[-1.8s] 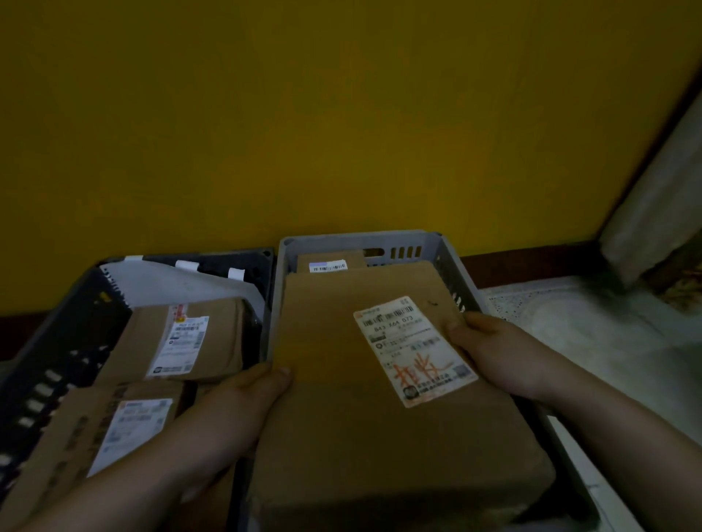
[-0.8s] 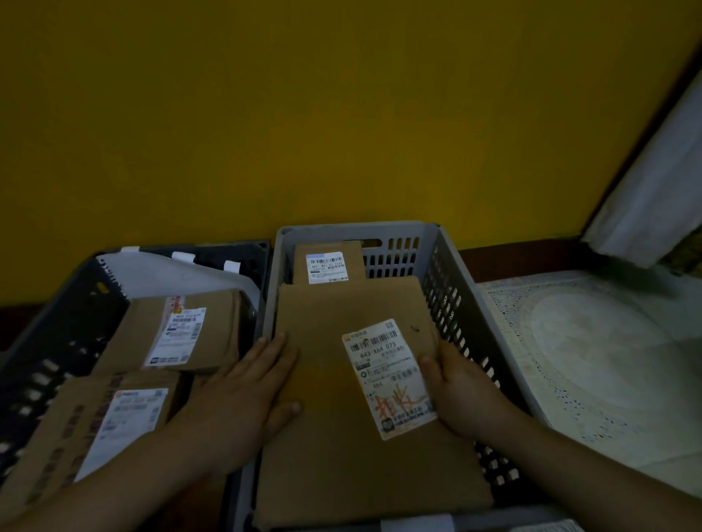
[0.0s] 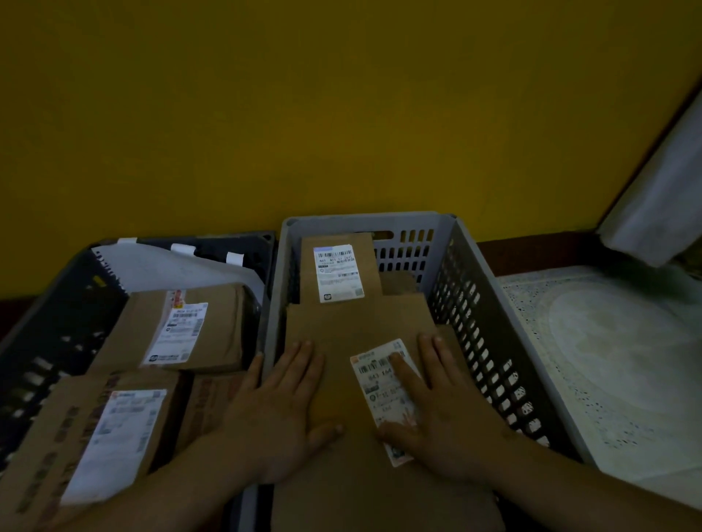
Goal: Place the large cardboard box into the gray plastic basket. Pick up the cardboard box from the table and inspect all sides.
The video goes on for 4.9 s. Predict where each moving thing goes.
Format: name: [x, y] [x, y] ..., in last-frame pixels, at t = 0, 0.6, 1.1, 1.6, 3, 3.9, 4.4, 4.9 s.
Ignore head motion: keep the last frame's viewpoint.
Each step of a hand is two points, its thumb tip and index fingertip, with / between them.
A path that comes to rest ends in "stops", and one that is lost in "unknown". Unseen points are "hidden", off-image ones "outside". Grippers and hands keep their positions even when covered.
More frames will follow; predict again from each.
left hand: [344, 425]/[325, 341] [348, 433]/[327, 344] [352, 429]/[328, 336] [340, 373]/[305, 299] unknown
right hand: [378, 427]/[392, 343] [380, 434]/[393, 347] [375, 424]/[393, 336] [376, 376]/[408, 305] unknown

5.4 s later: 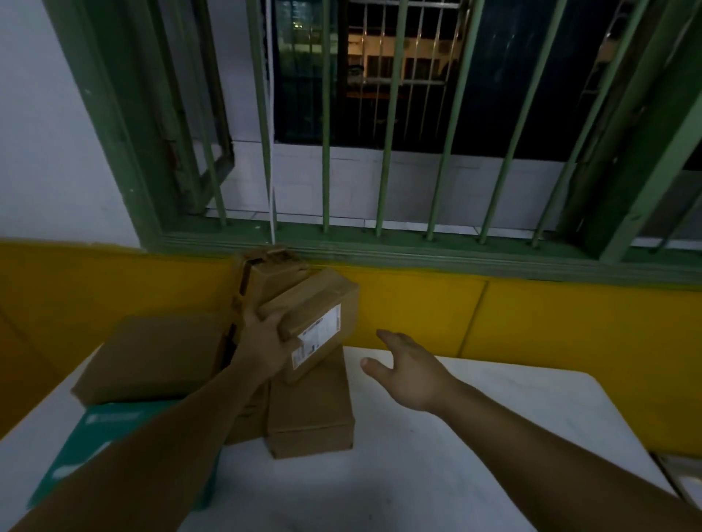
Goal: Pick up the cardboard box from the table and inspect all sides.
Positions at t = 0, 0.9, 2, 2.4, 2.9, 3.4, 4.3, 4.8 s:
small cardboard box with white shipping label: [311, 322] [394, 346] [411, 215] [407, 205] [407, 219] [407, 215] [411, 231] [419, 235]
left hand: [302, 339]/[284, 301] [406, 292]/[427, 249] [385, 209]/[381, 148] [385, 224]/[394, 141] [367, 224]/[375, 224] [360, 211]/[376, 210] [379, 213]/[377, 180] [369, 171]/[400, 177]
right hand: [362, 354]/[378, 323] [449, 340]/[434, 271] [553, 202]/[502, 194] [536, 216]/[533, 172] [528, 231]/[514, 228] [530, 220]/[512, 221] [549, 212]/[539, 188] [572, 219]/[550, 181]

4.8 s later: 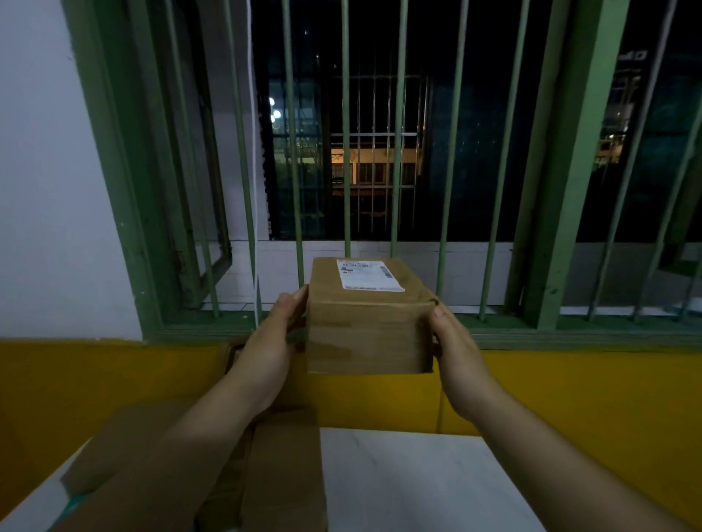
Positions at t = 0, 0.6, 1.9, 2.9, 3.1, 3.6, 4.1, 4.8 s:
small cardboard box with white shipping label: [369, 316] [366, 321] [365, 299] [364, 317] [362, 309] [355, 307] [362, 328] [357, 323]
left hand: [288, 282]/[322, 280] [289, 285]/[325, 295] [335, 318]/[343, 292] [302, 318]/[312, 301] [312, 306]/[317, 293] [292, 312]/[311, 307] [295, 326]/[310, 315] [309, 308]/[331, 305]
right hand: [425, 301]/[410, 279] [417, 298]/[406, 289] [393, 317]/[382, 294] [401, 328]/[417, 293] [411, 318]/[414, 286] [420, 308]/[412, 281] [397, 325]/[409, 296] [401, 321]/[388, 295]

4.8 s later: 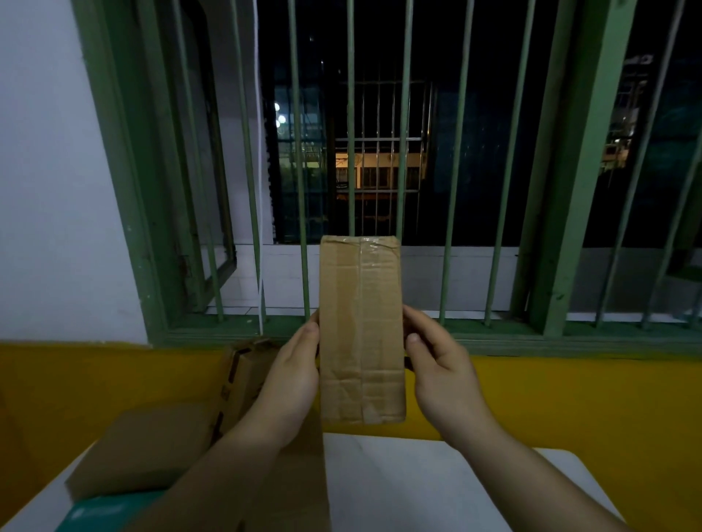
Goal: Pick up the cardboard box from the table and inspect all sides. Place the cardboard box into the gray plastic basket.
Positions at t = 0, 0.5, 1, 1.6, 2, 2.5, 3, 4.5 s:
small cardboard box with white shipping label: [362, 329] [361, 317] [369, 291] [384, 304] [506, 372] outside hidden outside
left hand: [314, 314]/[336, 311] [324, 320]/[339, 300] [312, 304]/[304, 270] [315, 312]/[331, 289] [422, 358]/[432, 337] outside unknown
right hand: [406, 328]/[393, 301] [386, 322]/[395, 288] [410, 312]/[399, 297] [438, 332]/[434, 304] [583, 414]/[570, 368] outside unknown

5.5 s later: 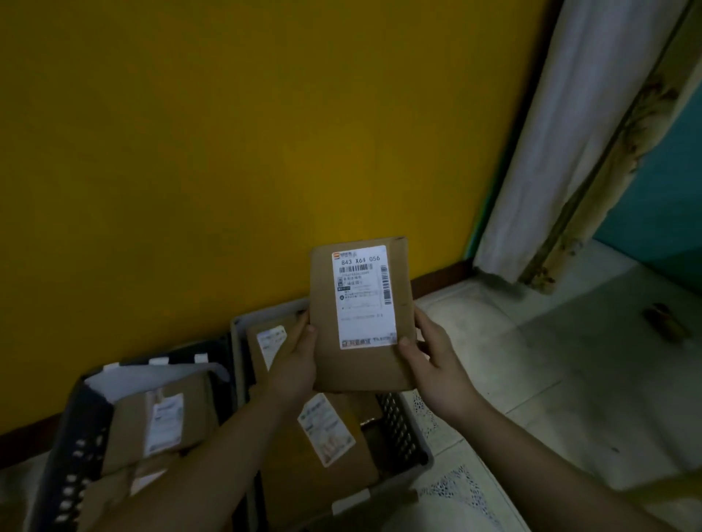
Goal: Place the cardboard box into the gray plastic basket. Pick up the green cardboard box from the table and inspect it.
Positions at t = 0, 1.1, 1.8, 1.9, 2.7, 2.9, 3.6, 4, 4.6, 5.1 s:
small cardboard box with white shipping label: [361, 315] [379, 412] [373, 424] [373, 424] [373, 427] [373, 427] hidden hidden hidden hidden
left hand: [313, 318]/[312, 305] [348, 447]/[333, 402] [345, 450]/[328, 405] [346, 453]/[324, 408] [282, 427]/[253, 382] [222, 411]/[180, 374] unknown
right hand: [396, 328]/[401, 293] [376, 411]/[383, 382] [361, 452]/[374, 416] [360, 456]/[374, 417] [344, 408]/[357, 381] [335, 375]/[351, 372] unknown

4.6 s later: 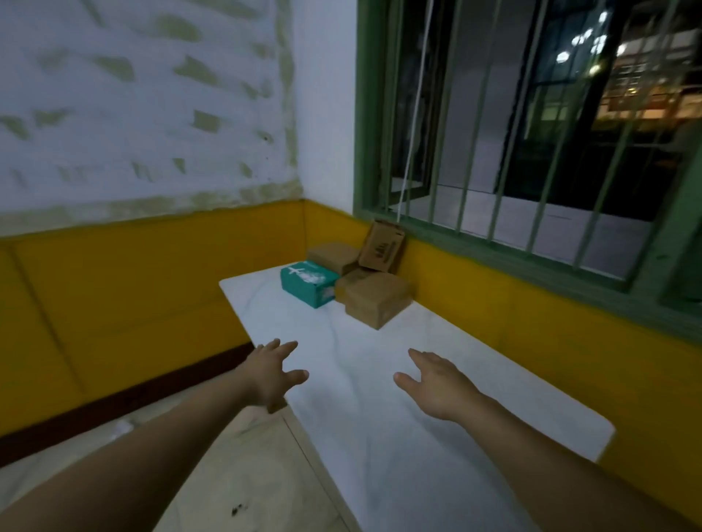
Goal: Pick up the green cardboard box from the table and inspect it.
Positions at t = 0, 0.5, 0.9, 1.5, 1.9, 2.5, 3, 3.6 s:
green box with airplane print: [309, 283] [309, 283] [309, 283] [309, 286] [316, 293] [309, 250] [314, 196] [320, 197]
left hand: [308, 368]/[293, 336] [271, 295]/[261, 282] [244, 257]/[241, 249] [267, 252]/[266, 249] [289, 262]/[293, 263] [273, 230]/[282, 223] [272, 189]/[278, 176] [282, 184]/[288, 169]
right hand: [394, 369]/[411, 345] [333, 295]/[347, 282] [295, 271]/[309, 268] [302, 272]/[323, 269] [310, 279]/[333, 284] [290, 239]/[311, 230] [287, 199]/[305, 176] [300, 176]/[316, 169]

